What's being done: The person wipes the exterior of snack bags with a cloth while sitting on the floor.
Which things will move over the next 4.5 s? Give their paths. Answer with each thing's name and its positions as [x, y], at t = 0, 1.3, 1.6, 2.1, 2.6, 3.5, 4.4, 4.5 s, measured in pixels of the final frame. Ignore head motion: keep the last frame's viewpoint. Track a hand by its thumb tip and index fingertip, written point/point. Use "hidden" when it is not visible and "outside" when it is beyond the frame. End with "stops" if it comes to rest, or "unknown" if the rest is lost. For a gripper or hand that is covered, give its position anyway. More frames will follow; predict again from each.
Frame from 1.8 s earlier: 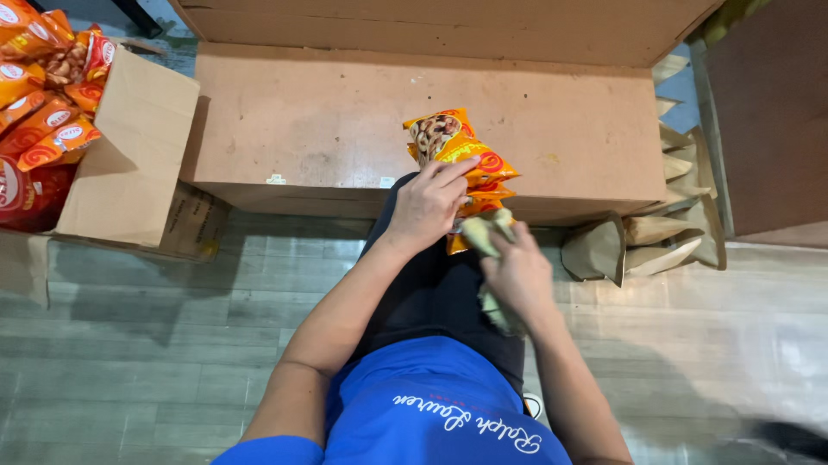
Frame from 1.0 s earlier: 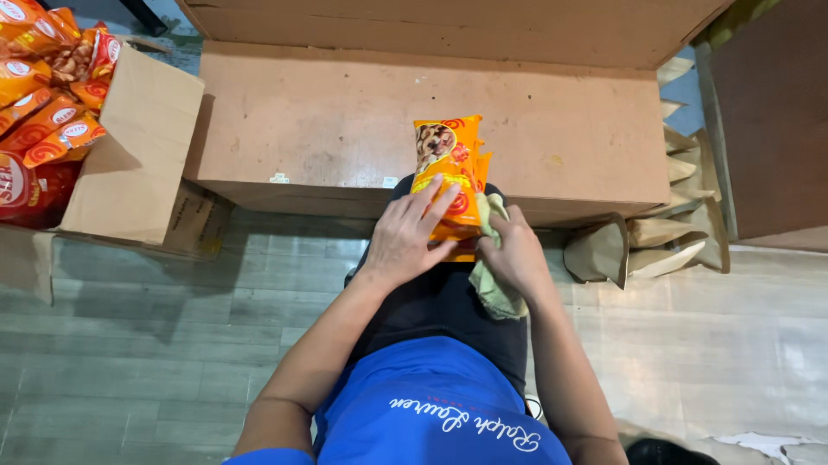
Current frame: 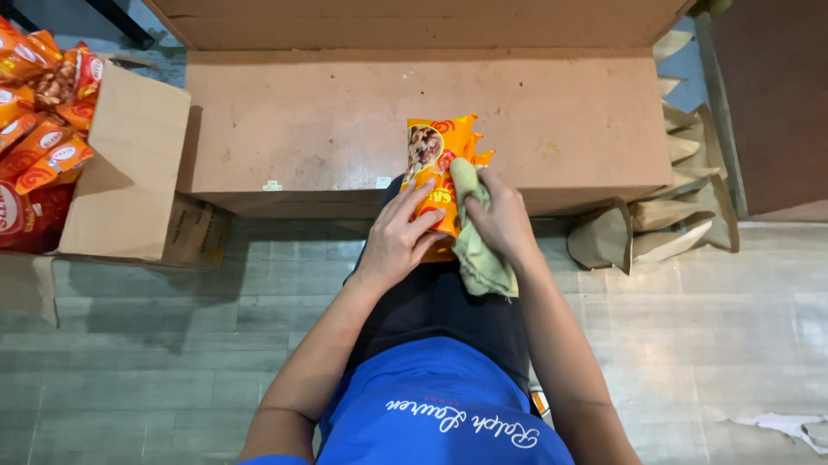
bunch of orange snack bags: [440, 174] [440, 195] [437, 194] [436, 199] [443, 187] [462, 168] [444, 171] [445, 170]
light green cloth: [476, 238] [469, 171] [478, 165] [464, 178] [517, 143] [497, 195] [479, 174] [472, 188]
left hand: [445, 240]/[447, 221] [453, 183]/[418, 138] [453, 183]/[417, 139] [450, 193]/[423, 144] [451, 177]/[434, 133] [480, 172]/[453, 114] [444, 159]/[422, 131] [442, 162]/[424, 135]
right hand: [466, 208]/[470, 185] [470, 199]/[475, 184] [474, 155]/[481, 137] [459, 207]/[465, 187] [512, 152]/[525, 132] [494, 175]/[511, 164] [478, 204]/[470, 179] [479, 216]/[463, 194]

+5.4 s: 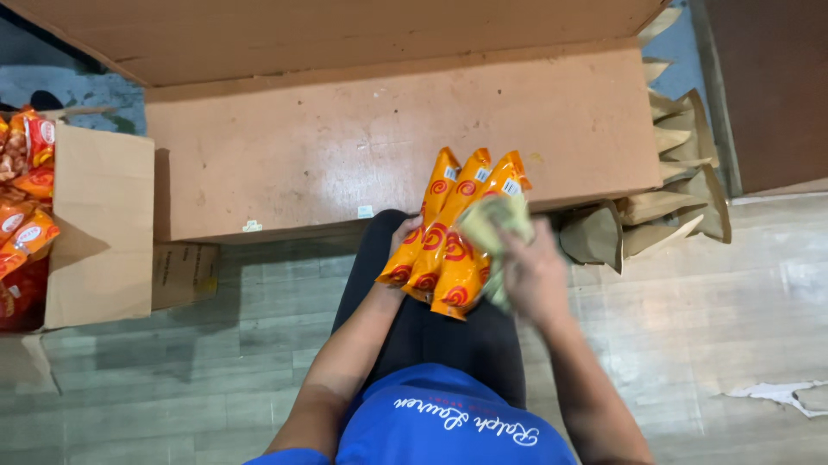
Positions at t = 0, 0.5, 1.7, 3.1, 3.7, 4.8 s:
bunch of orange snack bags: [452, 232] [458, 242] [447, 247] [456, 231] [456, 208] [438, 219]
light green cloth: [494, 230] [534, 216] [510, 209] [515, 191] [433, 273] [467, 255]
left hand: [428, 214]/[466, 216] [431, 228]/[457, 229] [496, 242]/[465, 170] [467, 186]/[454, 175] [457, 179]/[448, 171] [444, 175]/[443, 175]
right hand: [512, 259]/[495, 239] [527, 215]/[523, 191] [505, 205]/[495, 181] [519, 190]/[530, 165] [447, 301]/[428, 287] [462, 247]/[469, 236]

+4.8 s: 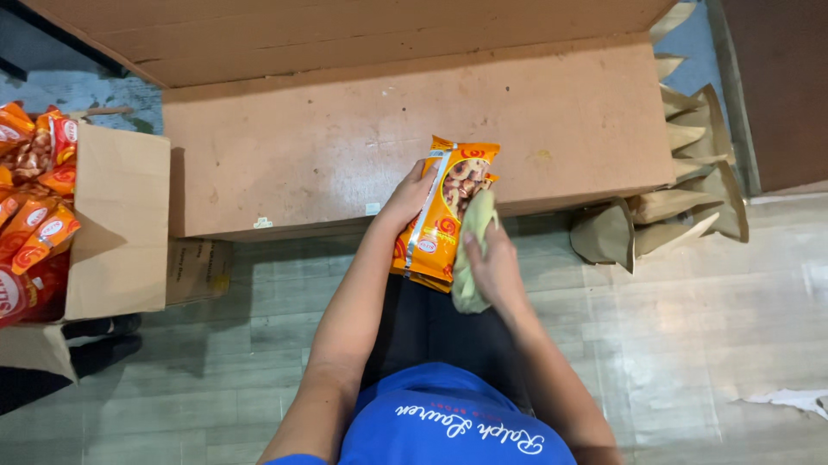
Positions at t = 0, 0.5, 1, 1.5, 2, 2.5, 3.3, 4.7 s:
bunch of orange snack bags: [444, 213] [444, 211] [452, 207] [443, 215] [438, 234] [441, 248] [458, 249] [460, 257]
light green cloth: [474, 251] [482, 287] [425, 292] [483, 245] [490, 253] [501, 233] [532, 213] [528, 242]
left hand: [450, 169]/[449, 169] [450, 170]/[450, 171] [453, 173]/[451, 173] [449, 171]/[446, 175] [443, 187]/[452, 175] [452, 211]/[461, 191] [467, 254]/[486, 200] [479, 255]/[490, 209]
right hand: [468, 242]/[476, 232] [481, 286]/[484, 261] [440, 321]/[413, 303] [485, 224]/[495, 206] [479, 244]/[492, 207] [504, 254]/[490, 237] [494, 190]/[483, 180] [500, 223]/[494, 206]

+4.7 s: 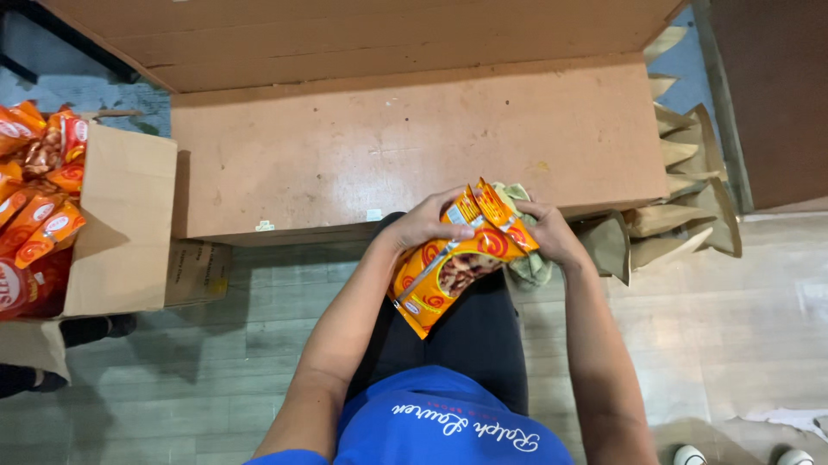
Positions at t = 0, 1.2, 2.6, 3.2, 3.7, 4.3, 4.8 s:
bunch of orange snack bags: [459, 258] [463, 273] [441, 226] [413, 232] [469, 225] [453, 242] [454, 238]
light green cloth: [525, 245] [532, 260] [475, 257] [472, 260] [538, 260] [456, 220] [505, 244]
left hand: [478, 255]/[488, 212] [460, 284]/[482, 230] [464, 237]/[433, 235] [388, 222]/[368, 223] [442, 266]/[422, 241] [438, 275]/[421, 257] [434, 273]/[417, 258]
right hand: [499, 227]/[493, 210] [495, 219]/[485, 208] [479, 230]/[477, 216] [475, 221]/[476, 220] [562, 250]/[581, 233] [442, 220]/[460, 187] [503, 217]/[498, 209]

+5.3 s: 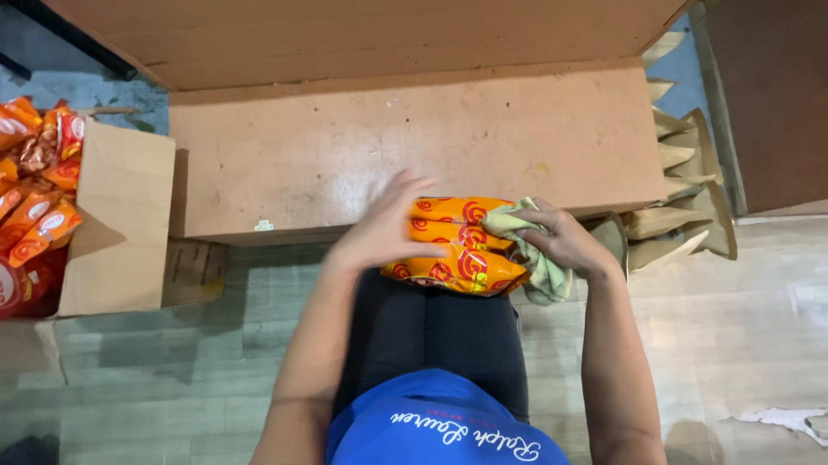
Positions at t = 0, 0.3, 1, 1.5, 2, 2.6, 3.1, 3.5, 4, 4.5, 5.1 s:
bunch of orange snack bags: [458, 245] [457, 244] [449, 244] [441, 263] [443, 261] [445, 248] stops
light green cloth: [533, 249] [535, 258] [530, 258] [514, 244] [525, 271] [532, 287] [524, 293] [524, 297] [534, 288] [538, 261] [555, 277]
left hand: [453, 267]/[439, 189] [511, 246]/[484, 198] [505, 261]/[490, 205] [497, 294]/[490, 242] [498, 287]/[487, 238] [500, 246]/[482, 221] [501, 248]/[482, 221] [505, 249]/[484, 221] [503, 264]/[484, 224] [492, 253]/[482, 222] [495, 259]/[481, 222]
right hand: [517, 239]/[499, 229] [508, 243]/[498, 233] [528, 223]/[523, 220] [483, 229]/[476, 224] [489, 241]/[480, 227] [515, 271]/[512, 264] [495, 270]/[492, 263] [492, 264]/[491, 262] [504, 262]/[509, 260] [523, 250]/[519, 239] [541, 259]/[546, 245]

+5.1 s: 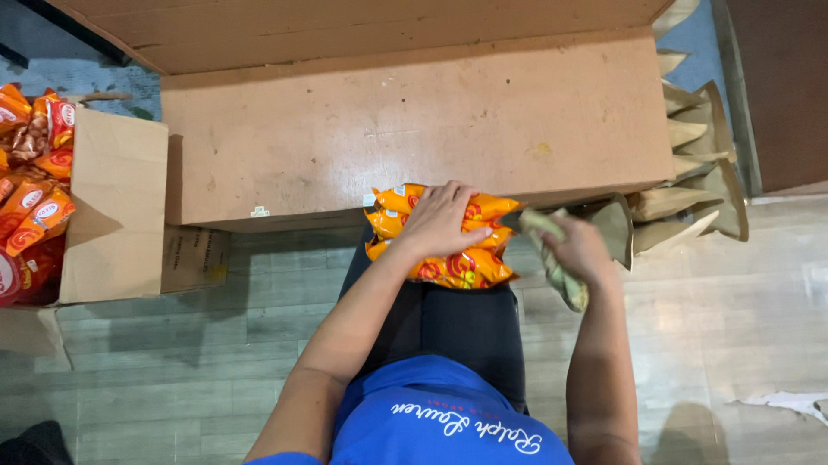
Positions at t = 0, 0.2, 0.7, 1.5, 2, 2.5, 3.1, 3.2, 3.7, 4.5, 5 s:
bunch of orange snack bags: [440, 236] [440, 247] [437, 264] [444, 235] [455, 241] [448, 242] [452, 243] [453, 245] [472, 233] stops
light green cloth: [556, 258] [556, 200] [470, 214] [517, 265] [491, 249] [496, 187] [500, 243] [500, 258] [535, 271] [535, 281] [578, 238]
left hand: [492, 241]/[479, 203] [490, 259]/[480, 220] [489, 281]/[479, 243] [437, 253]/[411, 219] [481, 261]/[437, 189] [468, 251]/[424, 192] [469, 251]/[424, 191] [472, 253]/[431, 185] [480, 284]/[495, 182] [483, 288]/[494, 190] [484, 289]/[489, 187]
right hand: [542, 240]/[547, 226] [570, 175]/[567, 170] [440, 207]/[430, 204] [500, 233]/[509, 205] [484, 257]/[489, 234] [492, 180]/[499, 176] [498, 241]/[518, 225] [498, 256]/[513, 240] [537, 245]/[534, 222] [513, 265]/[505, 249] [564, 216]/[576, 207]

